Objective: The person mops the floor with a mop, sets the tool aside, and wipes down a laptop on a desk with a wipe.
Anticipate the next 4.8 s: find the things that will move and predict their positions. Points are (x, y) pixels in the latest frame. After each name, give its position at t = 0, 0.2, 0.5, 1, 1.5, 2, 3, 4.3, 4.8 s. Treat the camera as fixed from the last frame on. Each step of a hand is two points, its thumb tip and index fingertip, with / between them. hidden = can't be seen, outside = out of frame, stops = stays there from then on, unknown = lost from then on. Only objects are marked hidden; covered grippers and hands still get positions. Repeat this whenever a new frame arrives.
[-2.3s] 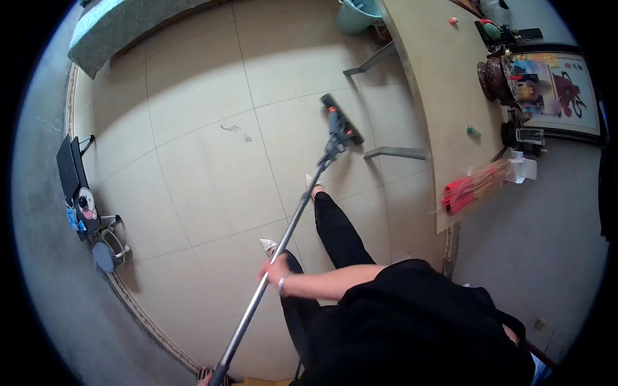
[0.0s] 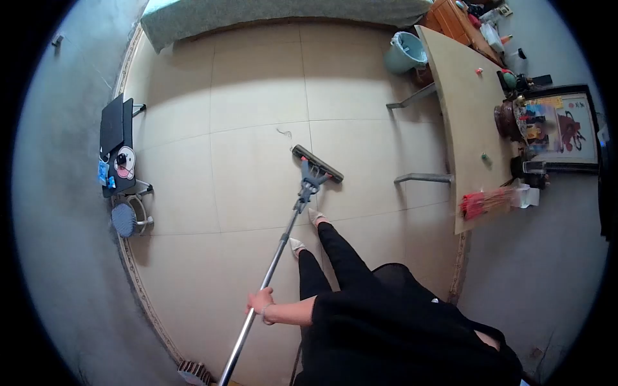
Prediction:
sponge mop with silver pole: hidden (300, 234) (342, 175) (315, 203) (311, 226) (332, 175) hidden (239, 122) (244, 135)

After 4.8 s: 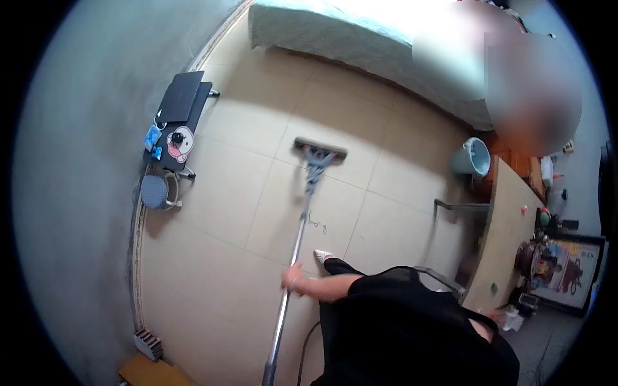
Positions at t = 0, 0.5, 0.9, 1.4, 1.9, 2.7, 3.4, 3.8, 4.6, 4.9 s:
sponge mop with silver pole: (333, 214) (333, 231) (447, 160) (468, 153) (439, 178) hidden hidden (408, 167) (359, 198) (347, 181)

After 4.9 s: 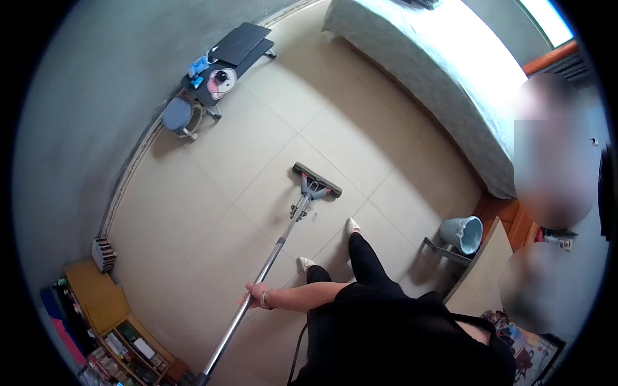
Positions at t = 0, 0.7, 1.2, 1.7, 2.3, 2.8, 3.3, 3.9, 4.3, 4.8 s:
sponge mop with silver pole: (359, 169) (347, 115) (288, 187) (280, 179) (279, 138) (261, 123) (244, 108) (302, 208) (272, 183) (246, 129)

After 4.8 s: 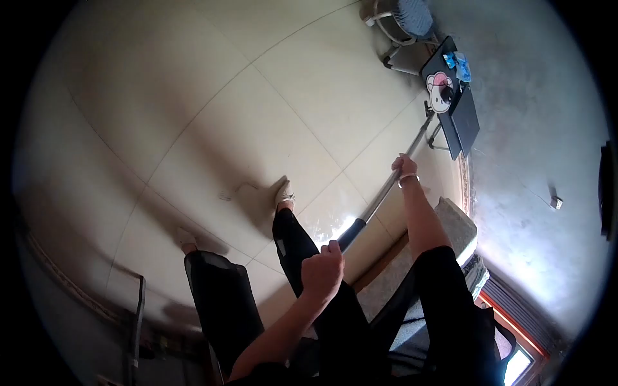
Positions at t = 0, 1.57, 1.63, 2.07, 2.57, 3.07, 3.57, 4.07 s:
sponge mop with silver pole: (411, 150) hidden hidden (274, 298) (104, 360) (419, 265) (116, 94) hidden

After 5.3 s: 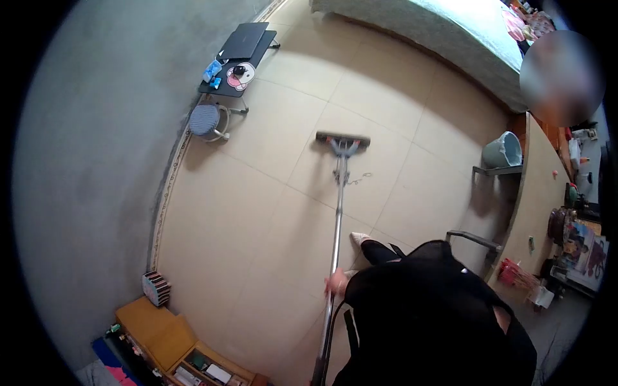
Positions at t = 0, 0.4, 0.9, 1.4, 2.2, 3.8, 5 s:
sponge mop with silver pole: (338, 227) (375, 180) (367, 236) (358, 279) (335, 319) (344, 310) (206, 246)
left hand: (322, 377)/(315, 373) (350, 297)/(339, 296) unknown
right hand: (333, 269)/(330, 277) (367, 191)/(366, 193) unknown

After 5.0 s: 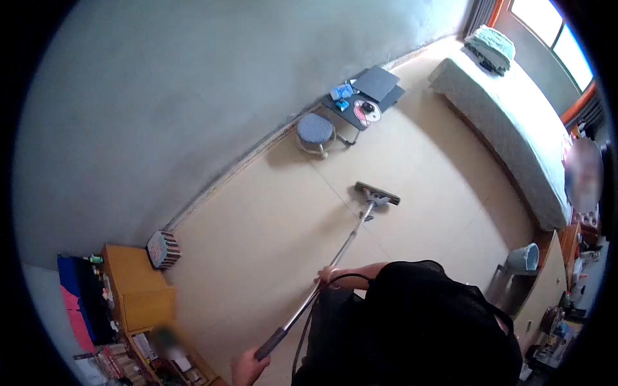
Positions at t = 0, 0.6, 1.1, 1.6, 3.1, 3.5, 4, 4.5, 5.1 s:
sponge mop with silver pole: (344, 249) (368, 136) (424, 126) (435, 116) (448, 90) (464, 81) (437, 55) (426, 57) (420, 53)
left hand: (268, 357)/(263, 352) (294, 129)/(294, 123) (215, 4)/(216, 3) outside outside outside outside outside (346, 60)/(336, 58)
right hand: (317, 273)/(316, 275) (355, 167)/(355, 166) (425, 122)/(424, 124) (441, 109)/(434, 109) (452, 80)/(450, 80) (468, 72)/(468, 68) (436, 50)/(435, 49) (422, 50)/(420, 49) (399, 59)/(404, 63)

